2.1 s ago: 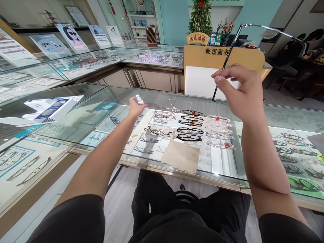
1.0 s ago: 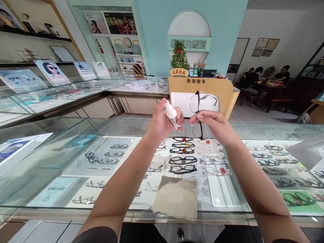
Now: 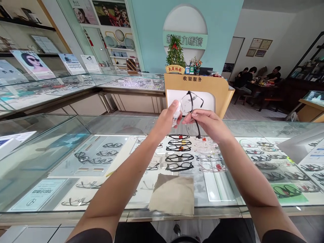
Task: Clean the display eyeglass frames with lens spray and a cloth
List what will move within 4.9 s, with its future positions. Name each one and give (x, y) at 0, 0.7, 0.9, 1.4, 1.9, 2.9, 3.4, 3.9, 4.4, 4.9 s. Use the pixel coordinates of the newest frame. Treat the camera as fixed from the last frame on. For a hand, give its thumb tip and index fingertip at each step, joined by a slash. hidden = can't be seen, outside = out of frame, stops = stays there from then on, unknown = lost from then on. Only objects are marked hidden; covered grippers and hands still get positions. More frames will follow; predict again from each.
black half-rim eyeglasses: (192, 114) (200, 105) (199, 105) (199, 106) (203, 104) (210, 102) (210, 102) (211, 102) (213, 101) (220, 99)
small white spray bottle: (176, 114) (183, 122) (183, 122) (184, 122) (147, 132) (98, 144) (90, 145) (88, 148) (85, 151) (85, 151)
beige cleaning cloth: (173, 194) (173, 194) (173, 194) (173, 194) (173, 194) (173, 194) (173, 194) (173, 194) (173, 194) (172, 183)
left hand: (177, 98)/(180, 121) (192, 107)/(181, 128) (191, 107)/(182, 128) (193, 110)/(181, 129) unknown
right hand: (190, 114)/(186, 122) (200, 101)/(195, 111) (199, 99)/(194, 110) (199, 102)/(193, 111) (204, 100)/(199, 108) (214, 94)/(208, 105) (213, 96)/(210, 104) (214, 98)/(212, 104) (217, 95)/(212, 103) (225, 90)/(215, 101)

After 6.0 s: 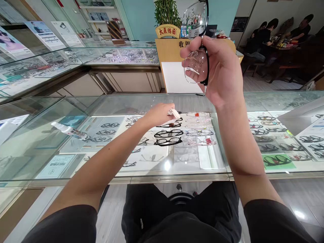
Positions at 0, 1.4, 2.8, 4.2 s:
black half-rim eyeglasses: (199, 42) (196, 44) (161, 82) (157, 86)
beige cleaning cloth: (174, 113) hidden (151, 86) (146, 81)
right hand: (199, 26)/(194, 48) (194, 32)/(190, 54) (161, 80)/(158, 89) (158, 87)/(157, 97)

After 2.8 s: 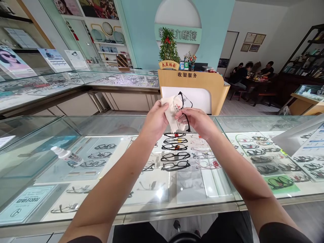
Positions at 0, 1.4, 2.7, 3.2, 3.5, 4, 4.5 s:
black half-rim eyeglasses: (181, 111) (179, 114) (191, 102) (188, 102) stops
beige cleaning cloth: (171, 113) (173, 112) (176, 119) (185, 125) (183, 127) (180, 125) (180, 119)
left hand: (171, 104)/(170, 101) (174, 97)/(175, 110) (177, 101)/(177, 107) (188, 109)/(188, 120) (188, 106)/(186, 118) (194, 113)/(188, 118) (189, 106)/(184, 118)
right hand: (181, 110)/(177, 117) (179, 115)/(177, 123) (192, 102)/(189, 107) (190, 101)/(187, 106) (185, 104)/(182, 109) stops

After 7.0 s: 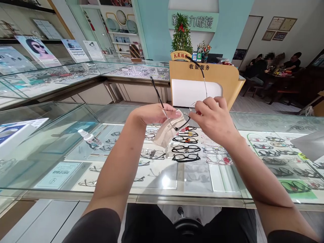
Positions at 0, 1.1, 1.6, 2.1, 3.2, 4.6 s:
black half-rim eyeglasses: (191, 113) (207, 96) (203, 98) (204, 97) (207, 96) (196, 113)
beige cleaning cloth: (168, 130) (198, 124) (195, 120) (198, 121) (196, 121) (187, 119)
left hand: (185, 121)/(181, 123) (204, 111)/(200, 114) (205, 115)/(199, 113) (209, 103)/(202, 112) (209, 113)/(205, 111) (202, 108)/(192, 109)
right hand: (200, 114)/(193, 121) (207, 97)/(206, 103) (202, 99)/(201, 105) (205, 98)/(202, 103) (207, 96)/(203, 101) (195, 114)/(195, 120)

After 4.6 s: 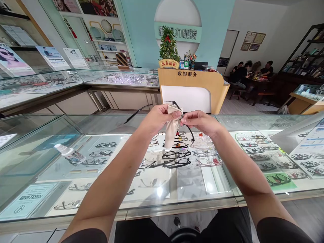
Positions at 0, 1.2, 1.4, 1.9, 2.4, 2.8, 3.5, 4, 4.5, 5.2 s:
black half-rim eyeglasses: (181, 119) (195, 108) (189, 113) (165, 140) (191, 160) (212, 165) (200, 138) (201, 93) (188, 97) (185, 88)
beige cleaning cloth: (172, 126) (178, 122) (178, 126) (169, 151) (172, 169) (182, 188) (175, 192) stops
left hand: (186, 114)/(178, 115) (183, 109)/(180, 111) (180, 118)/(177, 113) (157, 131)/(164, 122) (171, 159)/(176, 154) (174, 177)/(182, 172) (175, 187)/(177, 179) (181, 98)/(185, 101) (162, 90)/(163, 92) (161, 89)/(156, 83)
right hand: (180, 120)/(181, 125) (196, 105)/(196, 109) (192, 111)/(187, 114) (167, 143)/(169, 141) (190, 163)/(190, 161) (212, 166)/(210, 166) (200, 137)/(199, 137) (215, 102)/(206, 103) (201, 103)/(200, 106) (210, 87)/(210, 87)

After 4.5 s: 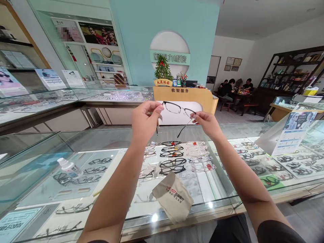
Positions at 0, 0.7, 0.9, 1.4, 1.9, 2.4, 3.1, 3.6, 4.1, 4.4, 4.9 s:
black half-rim eyeglasses: (181, 111) (178, 105) (180, 102) (176, 101) (176, 104) (177, 104) (177, 104) (178, 105) (179, 106) (179, 105) (175, 105)
left hand: (161, 107)/(162, 108) (160, 106)/(157, 102) (170, 110)/(158, 98) (169, 112)/(155, 99) (170, 111)/(157, 101) (171, 111)/(159, 101) (172, 112)/(161, 103) (175, 113)/(159, 105) (176, 114)/(160, 103) (175, 114)/(160, 103) (173, 114)/(156, 102)
right hand: (192, 115)/(191, 117) (197, 103)/(197, 103) (198, 102)/(198, 102) (189, 110)/(193, 99) (185, 110)/(190, 101) (186, 110)/(192, 102) (186, 110)/(193, 100) (187, 110)/(191, 102) (186, 112)/(191, 103) (186, 112)/(193, 101) (182, 113)/(191, 101)

